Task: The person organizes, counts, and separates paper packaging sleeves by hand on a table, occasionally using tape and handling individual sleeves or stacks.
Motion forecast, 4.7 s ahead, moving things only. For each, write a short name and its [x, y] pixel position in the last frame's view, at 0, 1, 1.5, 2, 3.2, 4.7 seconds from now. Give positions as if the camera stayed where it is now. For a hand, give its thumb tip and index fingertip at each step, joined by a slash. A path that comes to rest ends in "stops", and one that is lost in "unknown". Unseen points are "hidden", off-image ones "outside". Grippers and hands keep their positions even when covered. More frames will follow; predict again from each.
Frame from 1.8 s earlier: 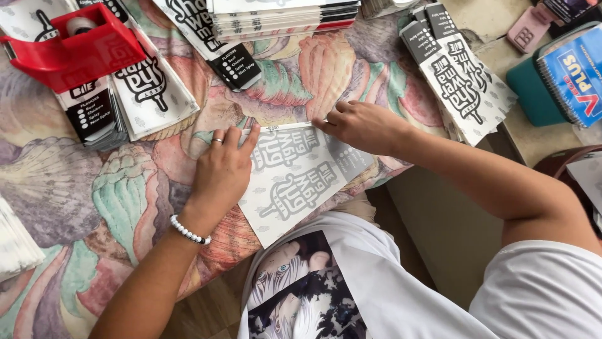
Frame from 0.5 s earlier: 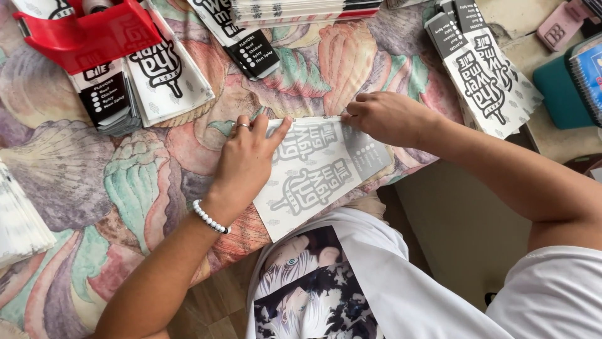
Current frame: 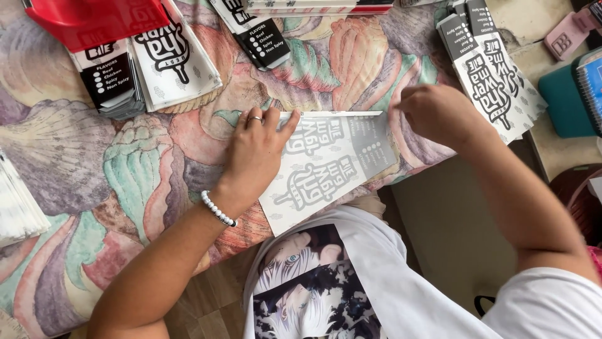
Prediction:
black and white printed paper sleeve: [320, 162] [317, 164] [315, 166] [314, 165] [313, 166] [363, 121]
left hand: [278, 136]/[294, 116] [260, 138]/[279, 118] [253, 140]/[271, 118] [254, 143]/[272, 121] [323, 136]/[320, 106] [282, 118]/[281, 87]
right hand: [403, 109]/[399, 117] [311, 130]/[308, 128] [364, 120]/[360, 121] [329, 128]/[329, 130] [374, 124]/[370, 119] [360, 81]/[366, 80]

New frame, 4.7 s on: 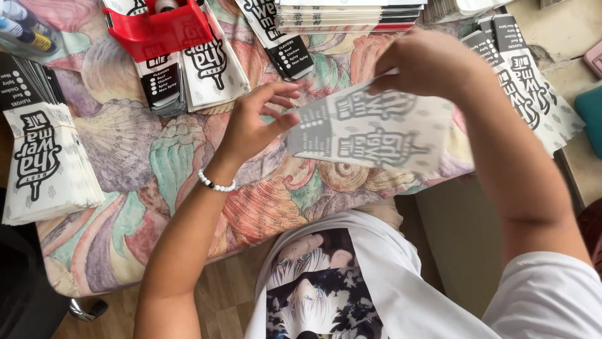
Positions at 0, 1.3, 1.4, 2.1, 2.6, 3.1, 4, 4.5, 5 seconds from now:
black and white printed paper sleeve: [374, 127] [356, 136] [352, 136] [340, 134] [343, 134] [345, 132] stops
left hand: [293, 118]/[297, 92] [287, 154]/[291, 155] [289, 154]/[291, 154] [288, 158]/[289, 159] [286, 157]/[289, 161] [290, 156]/[289, 160] [289, 154]/[297, 148] [286, 172]/[296, 148] [288, 170]/[305, 147]
right hand: [372, 89]/[380, 89] [330, 173]/[326, 167] [329, 170]/[325, 166] [330, 155]/[323, 153] [347, 153]/[341, 152] [356, 154]/[353, 154] [325, 157]/[321, 155] [382, 154]/[375, 151] [383, 156]/[380, 152]

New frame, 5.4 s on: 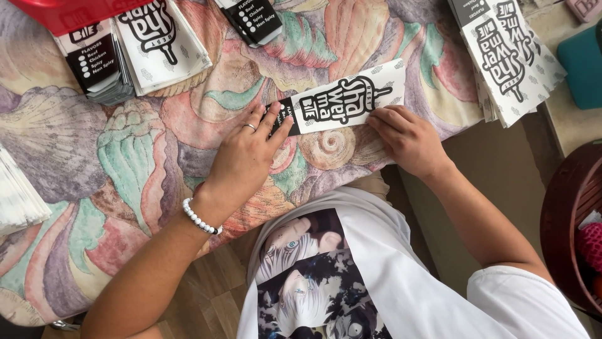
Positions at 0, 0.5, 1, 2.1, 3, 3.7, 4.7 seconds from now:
left hand: [266, 147]/[287, 124] [264, 137]/[288, 122] [273, 135]/[286, 128] [282, 138]/[301, 123] [268, 139]/[279, 133] [268, 140]/[279, 133] [265, 133]/[274, 135]
right hand: [373, 127]/[371, 122] [379, 125]/[375, 123] [351, 119]/[345, 112] [344, 128]/[334, 125] [379, 106]/[372, 95] [392, 68]/[388, 60] [380, 119]/[390, 129]

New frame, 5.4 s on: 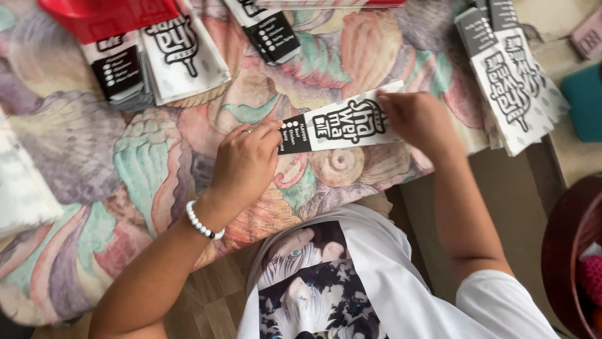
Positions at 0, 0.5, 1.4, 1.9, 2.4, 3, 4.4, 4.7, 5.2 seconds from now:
black and white printed paper sleeve: [339, 125] [334, 126] [350, 128] [352, 135] [506, 86] [508, 79] stops
left hand: [280, 147]/[280, 146] [293, 130]/[285, 126] [305, 112]/[323, 119] [324, 116]/[313, 115] outside outside outside outside outside
right hand: [376, 107]/[374, 105] [370, 106]/[375, 102] [383, 132]/[395, 114] [398, 129]/[397, 130] [539, 54]/[548, 49] outside outside outside outside

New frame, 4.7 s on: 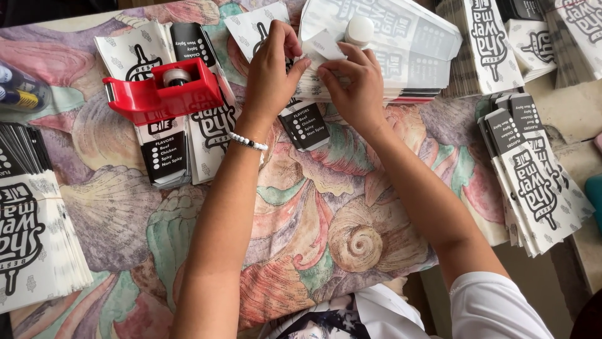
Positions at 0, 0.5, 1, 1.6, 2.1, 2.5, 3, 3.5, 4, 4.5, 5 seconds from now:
black and white printed paper sleeve: [381, 36] [384, 36] [381, 40] [385, 33] [383, 21] [376, 65] [367, 127] [363, 154] [365, 162] [346, 173] [343, 164]
small white bottle: [359, 30] [359, 30] [359, 30] [359, 30] [390, 10] [369, 24] [365, 34] stops
left hand: [308, 61]/[295, 45] [306, 66]/[299, 45] [306, 61]/[305, 37] [297, 44]/[318, 17] [336, 25]/[326, 22] unknown
right hand: [320, 69]/[322, 67] [331, 62]/[332, 65] [321, 75]/[324, 65] [330, 69]/[330, 65] [380, 23]/[398, 16] [357, 38]/[373, 34] [509, 121]/[433, 114] [421, 148]/[427, 143] [427, 148]/[430, 146] [393, 179]/[398, 166] [391, 167]/[395, 154]

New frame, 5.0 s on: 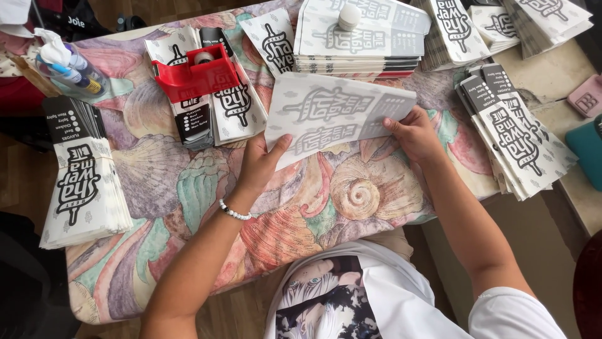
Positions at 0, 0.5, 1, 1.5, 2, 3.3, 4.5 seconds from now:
black and white printed paper sleeve: [337, 115] [338, 114] [339, 115] [340, 110] [332, 112] [338, 191] [341, 191]
left hand: [294, 134]/[295, 135] [296, 134]/[299, 136] [293, 132]/[296, 128] [294, 135]/[299, 130] [293, 137]/[300, 135] [296, 146]/[299, 141] [287, 145]/[290, 151]
right hand: [379, 119]/[382, 108] [378, 119]/[383, 110] [376, 120]/[391, 81] [391, 105]/[415, 64] [353, 80]/[354, 74] [328, 143]/[330, 144] [354, 144]/[336, 143]

